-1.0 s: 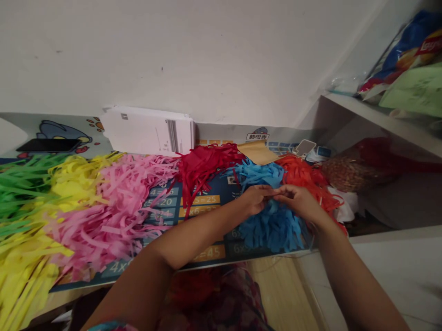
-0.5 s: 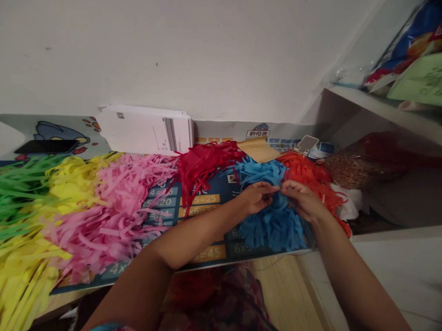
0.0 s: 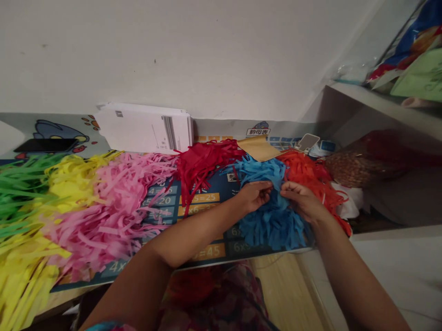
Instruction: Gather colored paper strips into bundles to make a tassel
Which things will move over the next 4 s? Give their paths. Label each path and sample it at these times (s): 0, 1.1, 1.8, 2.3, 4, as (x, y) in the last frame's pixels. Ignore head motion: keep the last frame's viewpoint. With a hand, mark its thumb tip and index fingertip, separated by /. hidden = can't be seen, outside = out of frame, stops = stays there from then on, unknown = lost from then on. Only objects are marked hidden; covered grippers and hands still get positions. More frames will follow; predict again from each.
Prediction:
blue fringed tissue sheet: (276, 190) (277, 190) (284, 187) (353, 147) (159, 217)
left hand: (274, 183)/(270, 185) (275, 185)/(272, 186) (269, 188)/(268, 190) (254, 187)/(254, 184) (117, 266)/(131, 237)
right hand: (278, 193)/(283, 193) (278, 193)/(283, 194) (302, 177)/(300, 181) (380, 127)/(380, 129) (178, 199)/(181, 196)

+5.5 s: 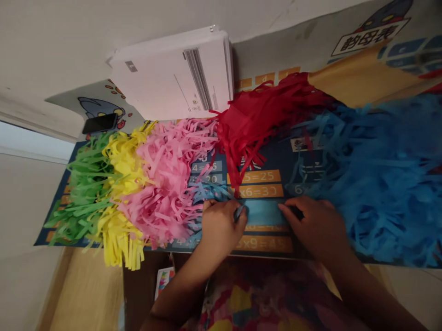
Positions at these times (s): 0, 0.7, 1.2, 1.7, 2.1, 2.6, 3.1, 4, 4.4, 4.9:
blue fringed tissue sheet: (263, 212) (280, 214) (266, 207) (264, 207) (270, 210) (272, 209) (270, 212) (262, 213) stops
left hand: (242, 208)/(240, 213) (253, 227)/(256, 222) (247, 215)/(248, 213) (242, 215)/(245, 215) (242, 215)/(246, 216) (241, 215)/(245, 215) (241, 215)/(245, 215) (241, 215)/(245, 216) (241, 216)/(245, 216) (245, 208)/(239, 211)
right hand: (282, 203)/(285, 208) (306, 217)/(298, 207) (288, 213)/(283, 211) (282, 217)/(280, 215) (306, 215)/(298, 216) (308, 234)/(297, 217) (293, 232)/(299, 234) (285, 222)/(284, 224) (288, 221)/(287, 224) (286, 209)/(289, 214)

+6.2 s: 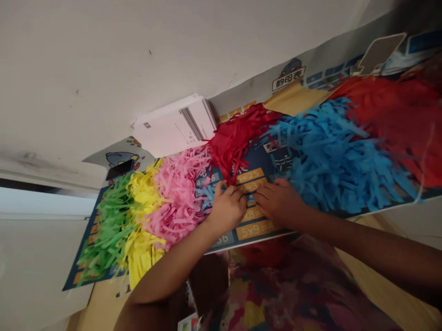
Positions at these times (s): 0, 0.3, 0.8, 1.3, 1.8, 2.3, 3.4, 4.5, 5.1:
blue fringed tissue sheet: (251, 199) (255, 200) (256, 201) (255, 200) (252, 202) (254, 201) (274, 251) (240, 241) (252, 219)
left hand: (246, 202)/(246, 202) (241, 206)/(242, 206) (238, 203)/(237, 206) (242, 205)/(246, 204) (248, 203)/(246, 205) (239, 202)/(238, 204) (256, 236)/(260, 233) (228, 201)/(232, 207) (249, 217)/(254, 215)
right hand: (259, 200)/(260, 202) (274, 196)/(272, 201) (274, 195)/(278, 198) (269, 197)/(268, 200) (260, 198)/(261, 200) (268, 192)/(270, 194) (263, 237)/(267, 236) (270, 146)/(270, 149) (260, 213)/(261, 208)

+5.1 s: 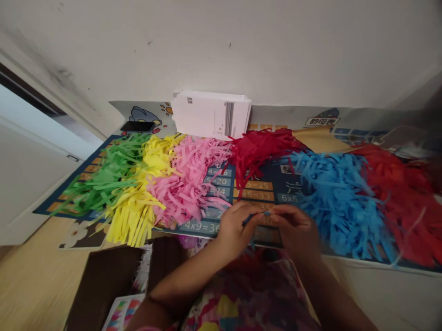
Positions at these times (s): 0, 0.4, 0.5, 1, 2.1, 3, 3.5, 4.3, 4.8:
blue fringed tissue sheet: (260, 218) (261, 228) (258, 227) (258, 224) (289, 211) (302, 219) (299, 223) (316, 223) (308, 232)
left hand: (261, 214)/(264, 215) (270, 226)/(267, 221) (270, 226)/(267, 222) (273, 230)/(271, 224) (283, 223)/(290, 224) (303, 221)/(304, 226) (305, 226)/(303, 230) (303, 223)/(306, 223) (300, 221)/(298, 222)
right hand: (268, 216)/(269, 213) (274, 224)/(275, 218) (273, 225)/(272, 220) (270, 223)/(272, 226) (291, 224)/(288, 226) (308, 226)/(303, 219) (307, 228)/(304, 223) (308, 225)/(302, 221) (437, 203)/(430, 208)

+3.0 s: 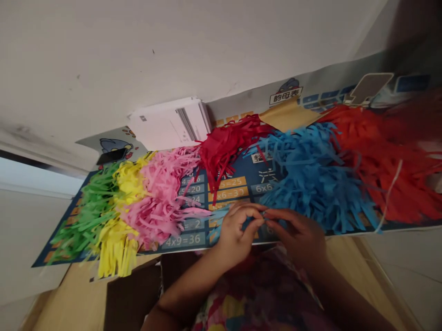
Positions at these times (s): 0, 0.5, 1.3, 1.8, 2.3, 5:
blue fringed tissue sheet: (249, 221) (245, 227) (263, 222) (255, 233) (241, 239) (230, 263)
white string: (389, 194) (389, 194) (389, 194) (387, 188) (405, 184) hidden
left hand: (261, 218)/(263, 222) (263, 223)/(263, 227) (263, 219)/(265, 219) (259, 218)/(261, 218) (246, 223)/(244, 221) (187, 109)/(189, 109)
right hand: (269, 220)/(263, 214) (268, 223)/(262, 220) (269, 219)/(262, 217) (413, 154)/(408, 161) (433, 157)/(437, 165) (286, 153)/(284, 144)

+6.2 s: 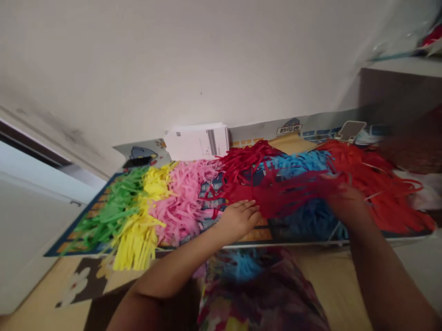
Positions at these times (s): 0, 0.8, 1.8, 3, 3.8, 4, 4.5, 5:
red fringed tissue sheet: (266, 197) (258, 204) (253, 213) (256, 216) (251, 214) (250, 214) (249, 214) (252, 210)
left hand: (255, 218)/(257, 217) (248, 215)/(253, 208) (244, 224)/(250, 221) (245, 223)/(245, 227) (240, 210)/(237, 215) (238, 209)/(235, 215) (237, 211)/(236, 215) (247, 221)/(244, 219)

